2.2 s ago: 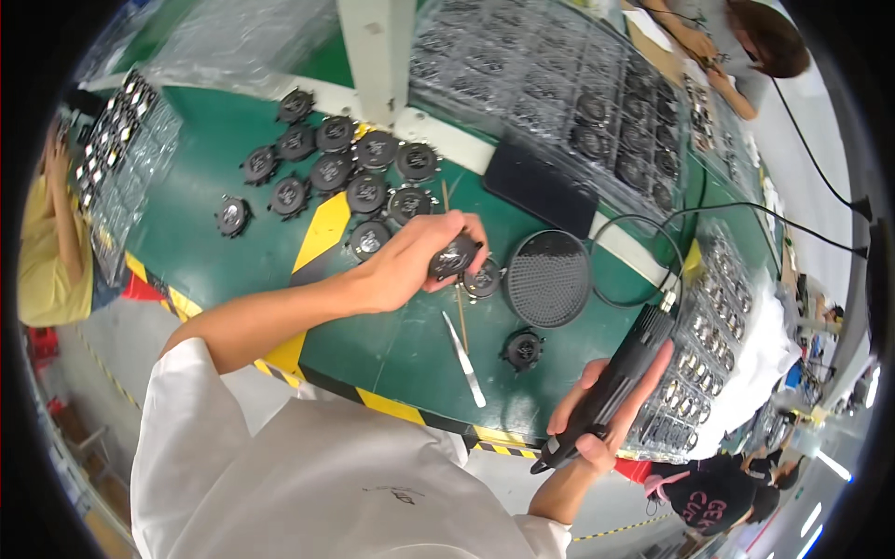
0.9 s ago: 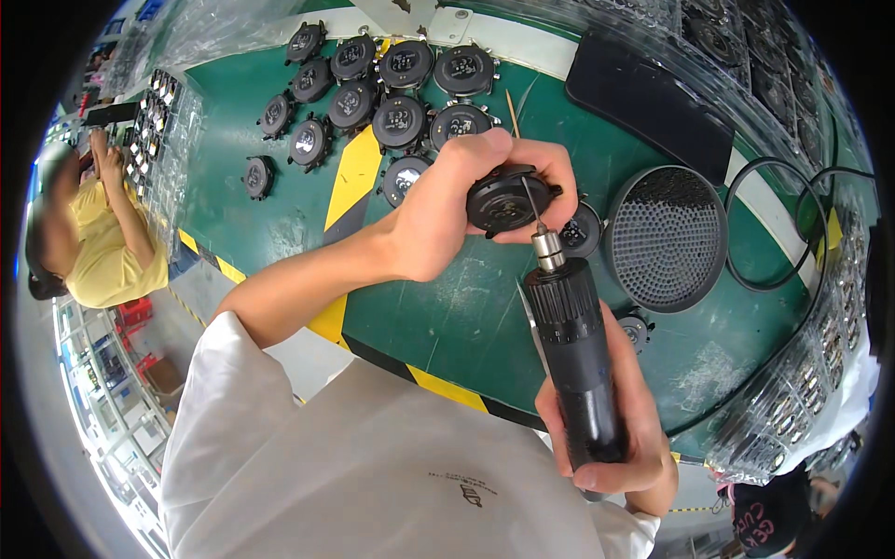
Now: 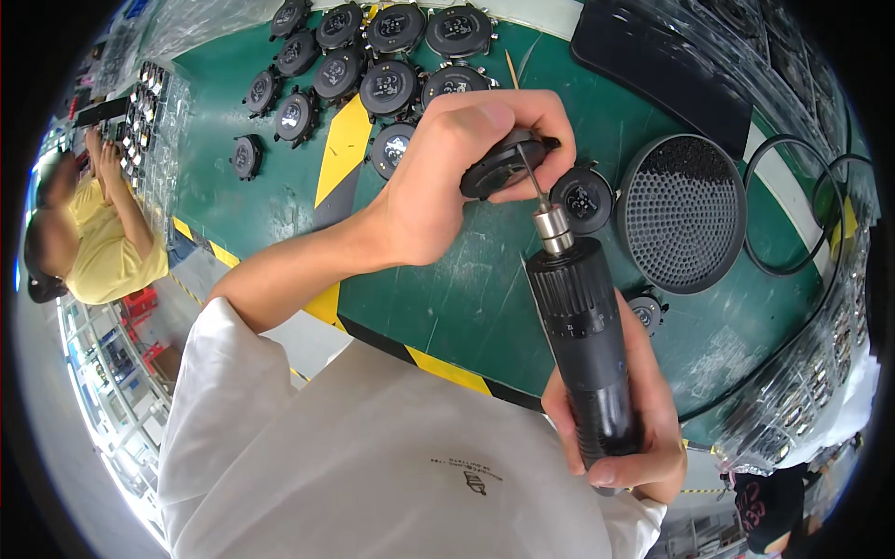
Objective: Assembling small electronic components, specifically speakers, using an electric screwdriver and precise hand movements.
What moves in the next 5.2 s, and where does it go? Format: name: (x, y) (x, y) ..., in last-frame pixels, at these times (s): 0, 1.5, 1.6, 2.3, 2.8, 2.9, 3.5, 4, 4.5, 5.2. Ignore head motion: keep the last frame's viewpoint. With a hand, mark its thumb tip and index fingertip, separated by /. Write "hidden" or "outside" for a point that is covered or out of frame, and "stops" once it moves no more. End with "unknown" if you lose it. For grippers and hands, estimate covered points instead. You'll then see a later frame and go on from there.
left hand: (512, 106)/(537, 181) (516, 105)/(518, 174) (518, 109)/(518, 175) (521, 87)/(539, 178) (519, 92)/(540, 179) (520, 90)/(539, 180) stops
right hand: (592, 481)/(582, 271) (589, 492)/(581, 285) (589, 494)/(584, 292) (582, 485)/(642, 435) (564, 466)/(624, 489) (561, 464)/(617, 494) (578, 459)/(609, 487) (586, 464)/(636, 470) (619, 470)/(606, 348) (575, 464)/(652, 515)

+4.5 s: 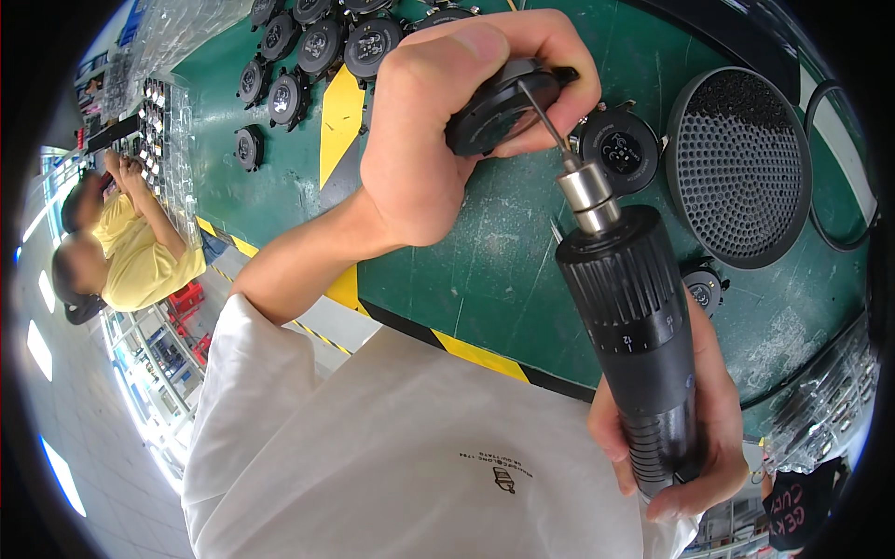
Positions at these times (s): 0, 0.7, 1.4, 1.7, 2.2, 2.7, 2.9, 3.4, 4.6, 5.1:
left hand: outside/(559, 125) outside/(565, 126) outside/(562, 125) outside/(561, 129) (498, 1)/(558, 124) outside/(563, 120) outside/(565, 126) outside/(565, 126) outside/(567, 118) outside/(564, 119)
right hand: (659, 492)/(656, 347) (615, 466)/(688, 536) (623, 475)/(644, 504) (628, 478)/(659, 490) (662, 502)/(694, 308) (606, 457)/(651, 519) (613, 470)/(663, 521) (615, 461)/(662, 510) (625, 455)/(679, 515) (632, 477)/(653, 505)

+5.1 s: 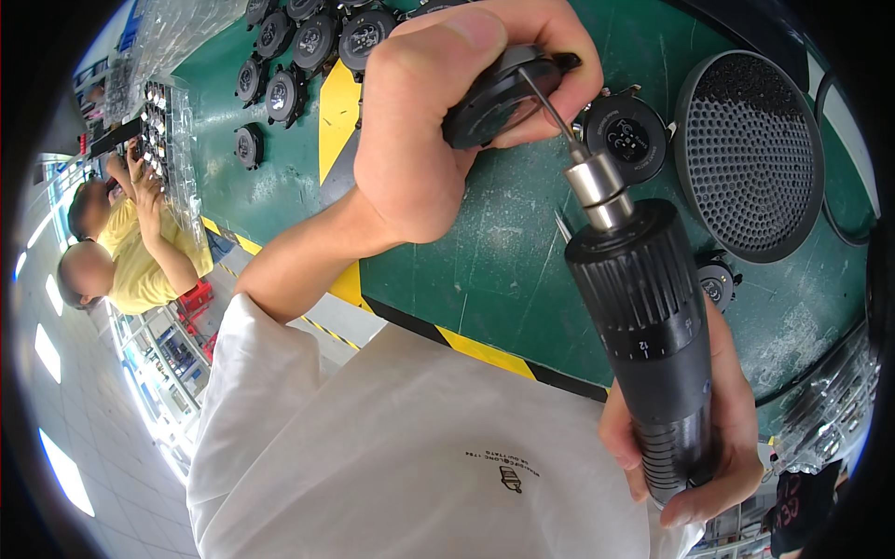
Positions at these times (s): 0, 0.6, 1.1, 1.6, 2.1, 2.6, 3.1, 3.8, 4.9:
black round watch-style casing: (503, 96) (503, 99) (508, 96) (525, 108) (581, 130) (630, 154) (671, 178) (555, 214) (542, 221)
black electric screwdriver: (646, 328) (646, 329) (648, 333) (795, 450) hidden hidden hidden (848, 358) (848, 358)
metal tweezers: hidden hidden hidden (590, 300) (590, 300) hidden hidden (636, 216) (621, 219)
left hand: outside/(564, 108) outside/(566, 110) outside/(569, 108) (512, 55)/(544, 131) (599, 104)/(619, 135) (663, 85)/(663, 139) (681, 222)/(675, 213) (577, 125)/(634, 255) (564, 116)/(635, 257)
right hand: (638, 478)/(658, 509) (633, 466)/(673, 524) (645, 483)/(662, 519) (719, 440)/(825, 354) (794, 341)/(826, 311) (671, 326)/(685, 311) (753, 250)/(753, 191) (657, 234)/(672, 182) (649, 245)/(656, 179)

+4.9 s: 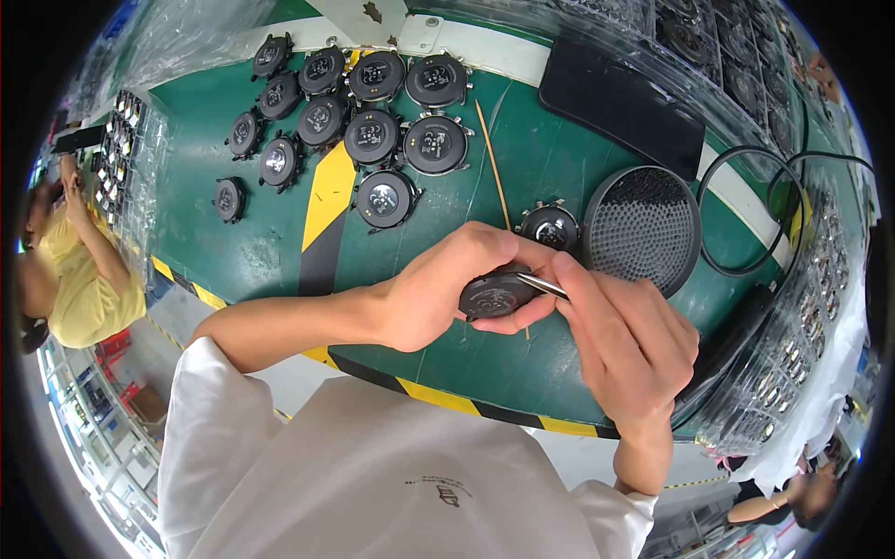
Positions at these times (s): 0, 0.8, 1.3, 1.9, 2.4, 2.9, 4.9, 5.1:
black round watch-style casing: (498, 292) (498, 281) (498, 286) (484, 419) (445, 355) hidden (485, 305) (457, 294)
metal tweezers: (548, 288) (536, 357) hidden hidden (711, 301) (690, 321) stops
left hand: (520, 227)/(557, 312) (521, 218)/(505, 318) (531, 219)/(517, 327) (527, 459)/(501, 443) (483, 351)/(482, 344) (488, 315)/(482, 308) (499, 295)/(497, 292) (467, 282)/(463, 277)
right hand: (566, 303)/(572, 262) (546, 348)/(554, 322) (635, 502)/(640, 490) (614, 496)/(618, 478) (710, 337)/(731, 310) unknown

